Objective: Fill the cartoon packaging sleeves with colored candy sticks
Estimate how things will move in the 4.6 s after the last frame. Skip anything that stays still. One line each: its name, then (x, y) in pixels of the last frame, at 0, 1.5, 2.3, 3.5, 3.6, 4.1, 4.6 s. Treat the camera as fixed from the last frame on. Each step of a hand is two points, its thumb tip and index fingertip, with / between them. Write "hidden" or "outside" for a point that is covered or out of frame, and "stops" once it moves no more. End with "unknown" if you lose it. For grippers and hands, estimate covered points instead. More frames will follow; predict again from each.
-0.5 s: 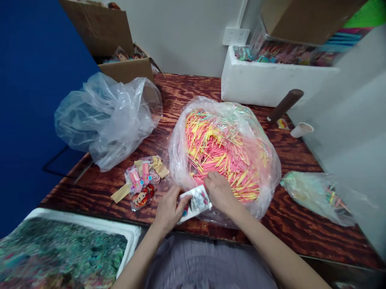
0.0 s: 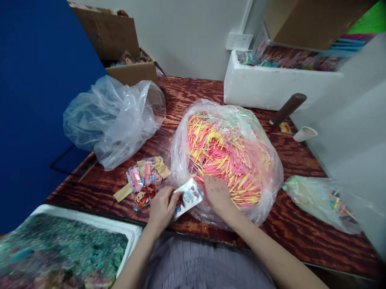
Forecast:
stack of cartoon sleeves: (185, 200) (189, 197) (177, 198) stops
clear cartoon sleeve: hidden hidden (180, 198) (194, 201) (195, 204) (197, 208) (198, 209)
bunch of pink and yellow candy sticks: hidden (219, 199) (215, 202) (244, 190) (239, 185) (219, 182) (215, 181)
left hand: (179, 191)/(178, 195) (183, 195)/(180, 188) (178, 188)/(181, 184) (194, 196)/(198, 197) (198, 198)/(202, 200) (199, 200)/(203, 201) (199, 200)/(200, 198)
right hand: (209, 186)/(207, 184) (217, 199)/(209, 202) (213, 202)/(204, 202) (239, 190)/(237, 190) (236, 184)/(233, 184) (226, 172)/(216, 178) (210, 178)/(199, 180)

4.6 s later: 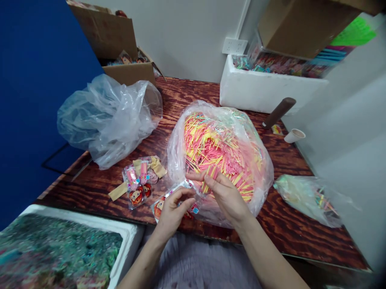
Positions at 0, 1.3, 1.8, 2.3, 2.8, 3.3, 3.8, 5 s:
clear cartoon sleeve: (193, 206) (192, 205) (193, 201) (191, 202) (185, 203) (125, 191) (122, 187) (124, 194)
bunch of pink and yellow candy sticks: (209, 179) (198, 196) (195, 199) (192, 200) (186, 202) (127, 182) (125, 179) (127, 187)
left hand: (194, 198)/(195, 196) (191, 195)/(195, 197) (190, 194)/(194, 196) (188, 195)/(193, 197) (176, 195)/(180, 197) (125, 174)/(124, 177) (116, 177)/(119, 174) (125, 178)/(126, 180)
right hand: (205, 176)/(195, 178) (214, 172)/(196, 170) (205, 180)/(205, 167) (207, 186)/(206, 176) (203, 188)/(197, 181) (203, 194)/(200, 194) (188, 190)/(184, 193) (176, 142)/(178, 144)

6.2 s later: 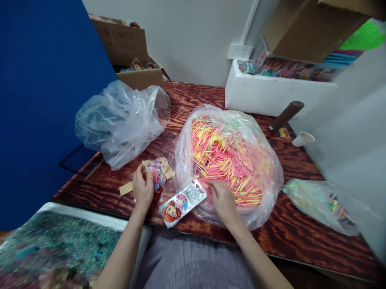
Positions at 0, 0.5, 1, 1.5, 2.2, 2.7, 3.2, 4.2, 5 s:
clear cartoon sleeve: (153, 178) (163, 177) (156, 189) stops
clear cartoon sleeve: hidden hidden hidden hidden hidden hidden hidden (183, 200) (198, 204)
bunch of pink and yellow candy sticks: hidden hidden hidden hidden (229, 188) (228, 195) (226, 202) (222, 197) (223, 173)
left hand: (151, 172)/(143, 164) (161, 178)/(160, 171) (204, 207)/(206, 190) (196, 207)/(195, 184) (194, 211)/(188, 186) (232, 218)/(236, 194) (188, 195)/(181, 182) (186, 184)/(185, 184) (203, 196)/(206, 197)
right hand: (211, 188)/(203, 184) (215, 196)/(206, 193) (208, 190)/(207, 187) (208, 190)/(206, 188) (225, 191)/(225, 192) (224, 204)/(219, 198) (227, 205)/(221, 205) (221, 198)/(215, 196) (233, 167)/(232, 166)

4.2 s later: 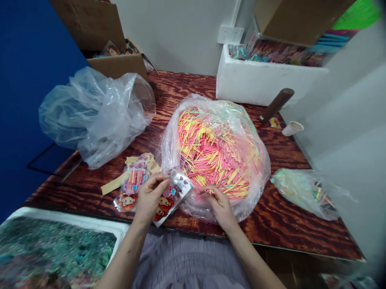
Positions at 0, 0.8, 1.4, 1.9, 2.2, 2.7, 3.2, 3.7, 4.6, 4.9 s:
clear cartoon sleeve: (168, 197) (182, 200) (180, 200) (166, 204) (148, 203) (138, 179) (131, 194) stops
bunch of pink and yellow candy sticks: (208, 191) (205, 168) (190, 183) (167, 200) (146, 202) (137, 176) (133, 183) stops
bunch of pink and yellow candy sticks: hidden hidden hidden hidden hidden hidden (218, 174) (208, 183) (223, 186) (221, 192)
left hand: (169, 181)/(168, 181) (186, 193)/(189, 193) (182, 192)/(185, 190) (167, 196)/(168, 189) (144, 191)/(144, 187) (131, 172)/(129, 170) (157, 180)/(158, 173) (201, 165)/(203, 161) (209, 183)/(211, 172) (227, 212)/(232, 191)
right hand: (205, 193)/(199, 191) (214, 161)/(213, 160) (188, 179)/(185, 176) (170, 199)/(167, 183) (204, 191)/(198, 188) (212, 194)/(208, 193) (217, 176)/(218, 183) (207, 188)/(210, 193) (226, 184)/(222, 184) (219, 203)/(215, 191)

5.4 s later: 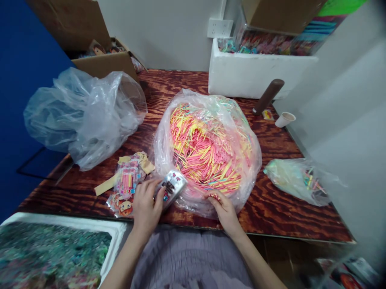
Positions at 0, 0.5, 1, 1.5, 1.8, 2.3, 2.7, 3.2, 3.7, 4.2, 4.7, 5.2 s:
clear cartoon sleeve: hidden hidden (160, 192) (150, 188) (146, 190) (171, 200) (175, 203) (167, 203) (119, 204) (129, 185) (122, 187) (123, 188)
bunch of pink and yellow candy sticks: (211, 195) (206, 196) (205, 194) (206, 194) (206, 195) (201, 177) (184, 182) (168, 200) (116, 199) (128, 179) stops
left hand: (167, 189)/(166, 182) (168, 187)/(163, 182) (158, 180)/(159, 185) (148, 178)/(151, 174) (141, 178)/(145, 185) (173, 191)/(178, 190) (177, 192)/(183, 192) (169, 193)/(172, 188) (110, 183)/(114, 183) (117, 166)/(115, 162) (143, 176)/(133, 163) (171, 182)/(164, 163)
right hand: (210, 196)/(204, 198) (206, 196)/(200, 197) (206, 196)/(201, 195) (205, 196)/(200, 195) (205, 195)/(200, 194) (209, 169)/(205, 172) (189, 170)/(183, 174) (173, 191)/(166, 191) (222, 183)/(218, 184) (228, 185)/(226, 185) (230, 181)/(220, 175) (211, 185)/(211, 193)

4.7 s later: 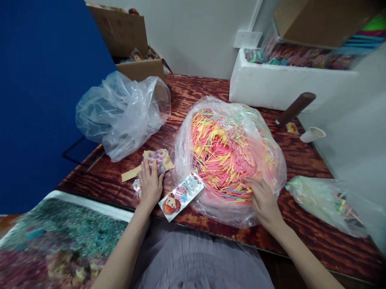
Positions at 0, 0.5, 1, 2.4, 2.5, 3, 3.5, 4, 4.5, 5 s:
clear cartoon sleeve: hidden hidden hidden (178, 192) (178, 191) (176, 192) (176, 192) (179, 192) (181, 194) (184, 197)
bunch of pink and yellow candy sticks: hidden (233, 193) (229, 197) (243, 193) (243, 193) (234, 198) (226, 196) stops
left hand: (163, 173)/(156, 160) (195, 184)/(191, 164) (208, 197)/(212, 182) (177, 180)/(178, 181) (177, 180)/(177, 181) (174, 176)/(175, 180) (176, 181)/(175, 180) (180, 181)/(181, 181) (182, 184)/(184, 182) (185, 186)/(188, 184)
right hand: (251, 191)/(241, 183) (232, 192)/(232, 200) (227, 200)/(221, 199) (248, 197)/(238, 193) (250, 195)/(239, 190) (230, 197)/(224, 197) (224, 198)/(217, 198) stops

